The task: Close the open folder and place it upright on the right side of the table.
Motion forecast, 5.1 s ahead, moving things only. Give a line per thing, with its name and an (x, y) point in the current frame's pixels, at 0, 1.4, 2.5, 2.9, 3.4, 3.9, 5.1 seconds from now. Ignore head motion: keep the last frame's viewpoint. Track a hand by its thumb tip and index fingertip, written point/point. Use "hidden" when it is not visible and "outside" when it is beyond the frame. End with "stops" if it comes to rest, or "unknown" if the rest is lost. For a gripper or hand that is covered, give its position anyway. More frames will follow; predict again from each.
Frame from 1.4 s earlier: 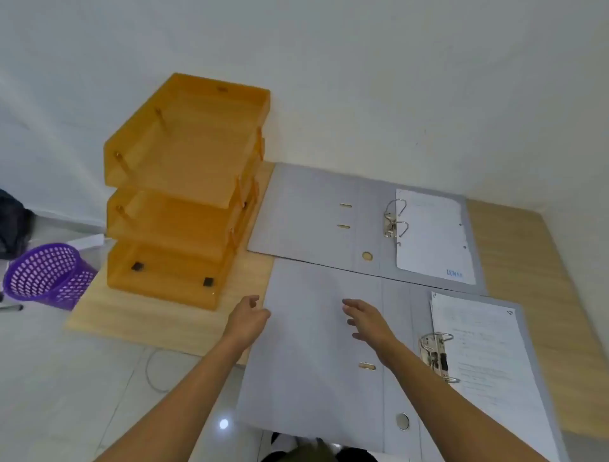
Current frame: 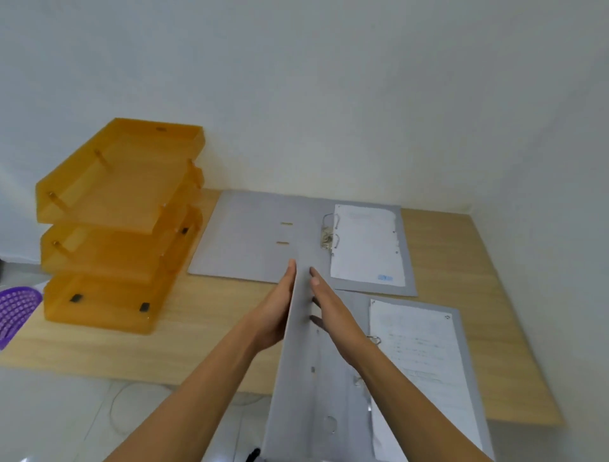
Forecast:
gray lever arch folder: (366, 381) (396, 384) (444, 349) (486, 262) (510, 257) (516, 227) (530, 215)
left hand: (299, 262)/(325, 277) (408, 376)/(357, 346) (490, 296)/(479, 293) (528, 288)/(513, 242) (548, 293)/(522, 237) (555, 256)/(529, 211) (531, 241)/(522, 223)
right hand: (311, 276)/(311, 265) (461, 385)/(463, 346) (502, 280)/(495, 275) (551, 236)/(569, 210) (574, 265)/(581, 245) (585, 243)/(579, 234) (560, 244)/(558, 231)

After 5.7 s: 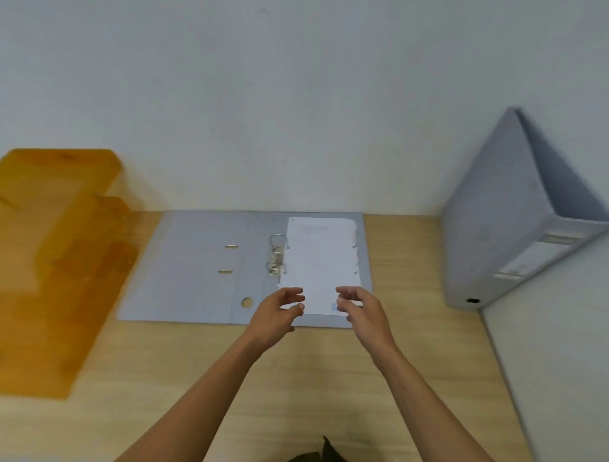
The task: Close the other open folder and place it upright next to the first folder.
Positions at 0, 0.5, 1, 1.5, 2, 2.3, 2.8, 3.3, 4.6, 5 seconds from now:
gray lever arch folder: (252, 267) (252, 267) (252, 267) (265, 268) (275, 264) (294, 259) (321, 285) (339, 301) (368, 253) (426, 263)
left hand: (302, 305)/(302, 290) (173, 320)/(169, 312) (149, 301)/(130, 295) (147, 286)/(148, 285) (194, 239)/(221, 238) (254, 255)/(252, 250) (283, 291)/(268, 283) (306, 327)/(283, 320) (386, 297)/(384, 272) (418, 342)/(405, 267)
right hand: (340, 300)/(334, 291) (233, 303)/(236, 290) (210, 295)/(222, 280) (203, 295)/(215, 287) (184, 242)/(191, 231) (259, 234)/(258, 233) (369, 314)/(359, 298) (383, 337)/(388, 301) (377, 269)/(389, 245) (428, 311)/(449, 269)

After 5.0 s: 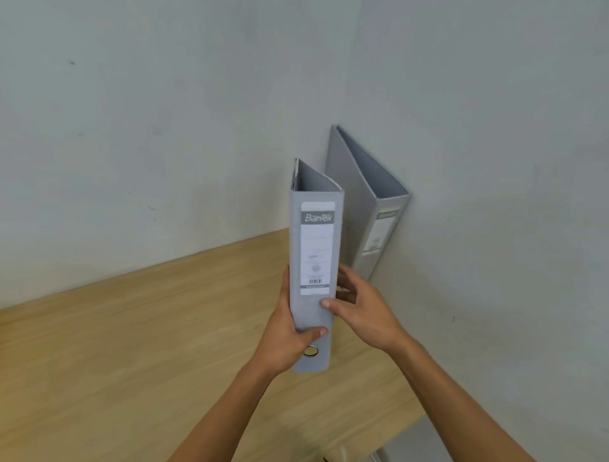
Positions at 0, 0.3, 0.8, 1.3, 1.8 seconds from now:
gray lever arch folder: (315, 262) (332, 258) (332, 242) (325, 220) (323, 218)
left hand: (324, 332)/(296, 272) (348, 323)/(313, 260) (340, 304)/(325, 264) (342, 272)/(327, 249) (338, 269)/(325, 251)
right hand: (321, 301)/(327, 261) (355, 308)/(349, 275) (357, 287)/(361, 274) (354, 256)/(359, 266) (353, 252)/(353, 262)

